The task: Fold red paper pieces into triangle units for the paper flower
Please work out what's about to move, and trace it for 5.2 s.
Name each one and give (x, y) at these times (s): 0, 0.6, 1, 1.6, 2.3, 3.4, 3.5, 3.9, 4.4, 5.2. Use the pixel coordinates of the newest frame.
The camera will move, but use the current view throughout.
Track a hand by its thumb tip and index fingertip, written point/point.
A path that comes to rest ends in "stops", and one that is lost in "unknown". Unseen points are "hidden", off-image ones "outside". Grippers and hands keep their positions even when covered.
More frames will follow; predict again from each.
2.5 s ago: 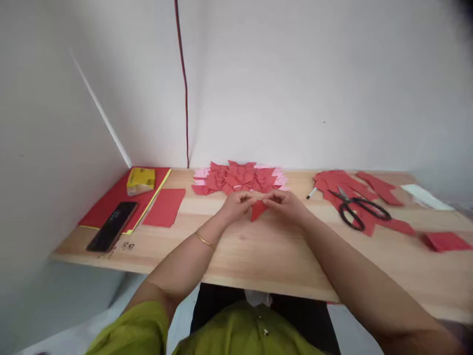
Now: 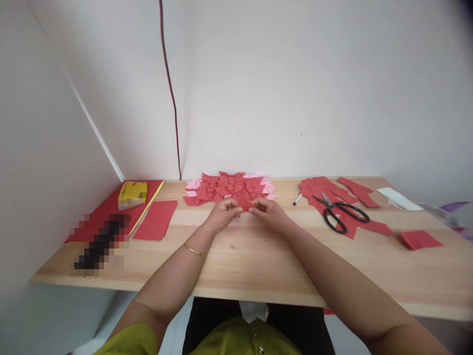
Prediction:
left hand: (245, 210)/(241, 210) (248, 214)/(249, 209) (244, 211)/(243, 206) (245, 209)/(242, 205) (243, 206)/(243, 206) (247, 210)/(246, 206) (246, 210)/(246, 206) (240, 202)/(241, 201) stops
right hand: (249, 211)/(251, 210) (247, 213)/(247, 214) (254, 204)/(255, 206) (249, 212)/(246, 209) (250, 212)/(245, 208) (249, 210)/(248, 208) (250, 208)/(250, 208) (250, 208)/(248, 205) (260, 206)/(258, 208) (250, 208)/(254, 211)

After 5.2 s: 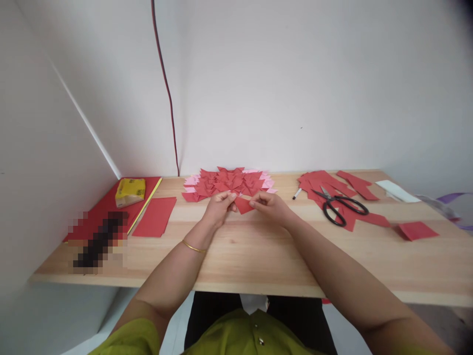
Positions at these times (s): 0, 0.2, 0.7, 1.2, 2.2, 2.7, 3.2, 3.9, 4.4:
left hand: (237, 194)/(235, 202) (235, 191)/(236, 200) (243, 200)/(240, 204) (246, 205)/(242, 208) (248, 208)/(243, 210) (247, 208)/(246, 209) (249, 209)/(249, 207) (242, 201)/(237, 206) (246, 202)/(244, 203)
right hand: (250, 203)/(253, 206) (249, 205)/(253, 208) (247, 212)/(251, 213) (262, 190)/(265, 197) (251, 201)/(253, 200) (251, 201)/(253, 204) (248, 207)/(248, 205) (254, 199)/(258, 202) (250, 207)/(252, 208)

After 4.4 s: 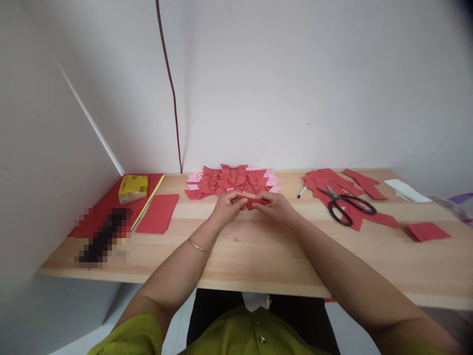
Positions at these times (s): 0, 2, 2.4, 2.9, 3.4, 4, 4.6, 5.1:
left hand: (249, 200)/(248, 201) (247, 230)/(249, 224) (257, 239)/(251, 227) (262, 239)/(256, 226) (258, 237)/(253, 227) (244, 211)/(246, 214) (242, 206)/(240, 206) (241, 208)/(239, 206)
right hand: (254, 205)/(256, 206) (264, 207)/(265, 206) (265, 205)/(269, 204) (267, 204)/(271, 204) (260, 212)/(262, 212) (255, 216)/(260, 214) (255, 217)/(261, 215) (254, 217)/(255, 207)

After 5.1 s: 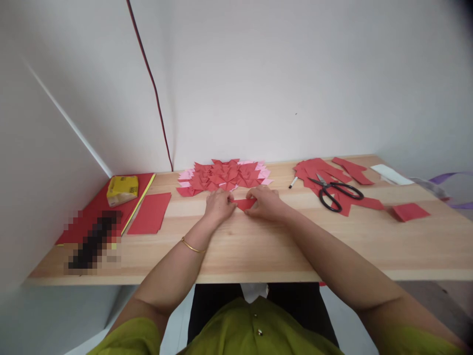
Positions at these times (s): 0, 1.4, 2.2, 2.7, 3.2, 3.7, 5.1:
folded red paper piece: (244, 204) (249, 200) (244, 197) (241, 198) (244, 193) (244, 202) (238, 201)
left hand: (234, 203)/(232, 201) (244, 207)/(240, 206) (246, 203)/(240, 201) (242, 199)/(241, 195) (243, 198)/(243, 194) (242, 200)/(242, 196) (239, 196)/(235, 191)
right hand: (247, 211)/(248, 200) (247, 192)/(246, 196) (244, 203)/(244, 201) (246, 197)/(246, 195) (246, 197)/(245, 194) (247, 200)/(244, 195) (243, 207)/(248, 210)

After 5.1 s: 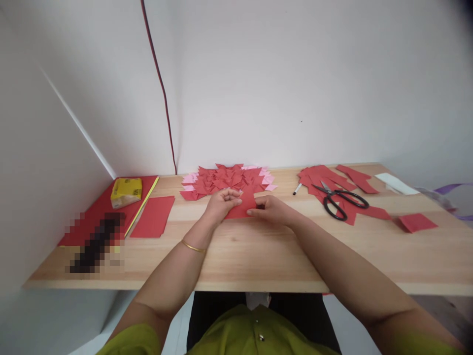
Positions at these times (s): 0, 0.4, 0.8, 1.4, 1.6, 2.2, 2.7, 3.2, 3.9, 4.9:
folded red paper piece: (242, 206) (246, 190) (239, 191) (239, 197) (240, 197) (239, 199) (243, 199) (244, 196) stops
left hand: (244, 202)/(240, 196) (240, 192)/(243, 191) (238, 192)/(234, 188) (243, 193)/(246, 192) (244, 194)/(246, 193) (247, 197)/(246, 196) (248, 198)/(250, 198) (252, 202)/(250, 199) (257, 206)/(249, 196) (253, 202)/(250, 201)
right hand: (248, 213)/(253, 215) (248, 198)/(254, 206) (248, 204)/(247, 200) (248, 198)/(253, 201) (249, 198)/(254, 202) (248, 200)/(253, 203) (252, 198)/(251, 195) (253, 196)/(254, 201) (253, 194)/(256, 200) (255, 195)/(255, 195)

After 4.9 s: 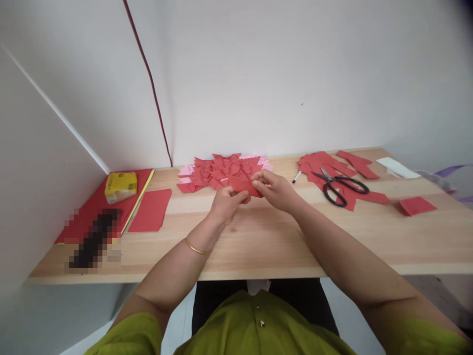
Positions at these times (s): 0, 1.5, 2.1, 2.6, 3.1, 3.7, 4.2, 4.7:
folded red paper piece: (245, 185) (252, 190) (253, 197) (251, 191) (245, 186) (241, 182) (244, 182) (247, 180)
left hand: (251, 192)/(249, 191) (250, 190)/(251, 194) (246, 187)/(245, 198) (252, 195)/(246, 200) (249, 190)/(246, 191) (243, 186)/(241, 187) (242, 184)/(242, 189) (236, 179)/(244, 183)
right hand: (254, 185)/(254, 185) (260, 199)/(256, 199) (252, 191)/(256, 196) (253, 187)/(254, 193) (251, 194)/(253, 193) (256, 191)/(252, 185) (250, 188)/(253, 194) (254, 187)/(254, 193)

